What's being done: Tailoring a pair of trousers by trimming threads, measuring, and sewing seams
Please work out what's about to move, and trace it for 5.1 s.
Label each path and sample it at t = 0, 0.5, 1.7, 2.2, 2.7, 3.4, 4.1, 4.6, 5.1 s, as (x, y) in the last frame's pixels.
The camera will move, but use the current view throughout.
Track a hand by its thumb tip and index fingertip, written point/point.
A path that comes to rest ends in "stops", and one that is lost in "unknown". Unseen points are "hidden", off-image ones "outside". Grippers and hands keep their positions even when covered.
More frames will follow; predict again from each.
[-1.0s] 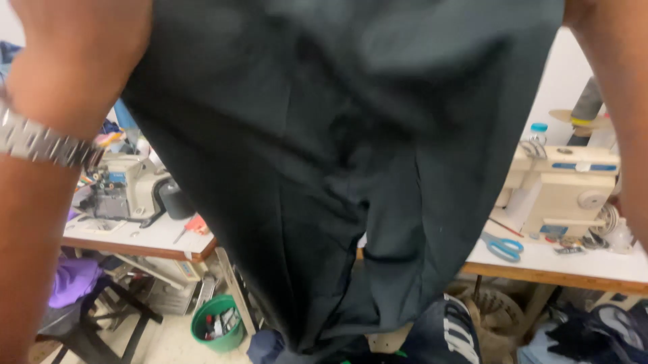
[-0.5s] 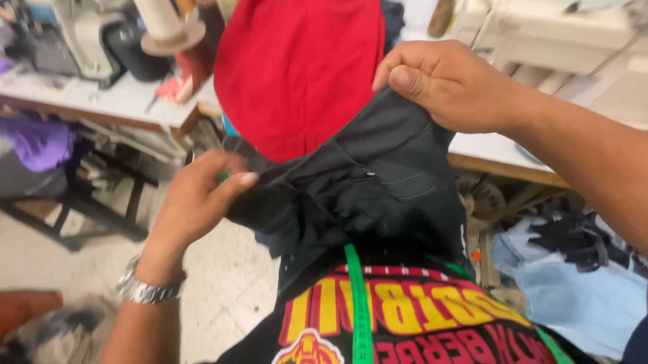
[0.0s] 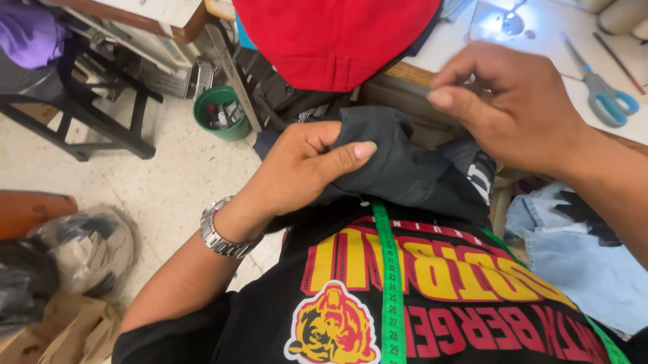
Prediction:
dark gray trousers: (395, 167) (364, 166) (369, 159) (377, 161) (385, 156) (415, 160) (397, 159) (410, 173) (407, 171)
left hand: (370, 150)/(352, 171) (335, 162)/(335, 168) (389, 226)/(402, 227) (403, 221)/(380, 224) (419, 222)/(404, 221) (412, 179)/(409, 178) (431, 195)/(407, 196) (372, 160)/(408, 165) (347, 208)/(368, 215)
right hand: (438, 90)/(441, 89) (413, 175)/(408, 173) (406, 224)/(415, 184) (432, 218)/(425, 196) (446, 229)/(432, 213) (453, 142)/(444, 151) (409, 172)/(427, 166) (434, 170)/(439, 153) (467, 143)/(462, 141)

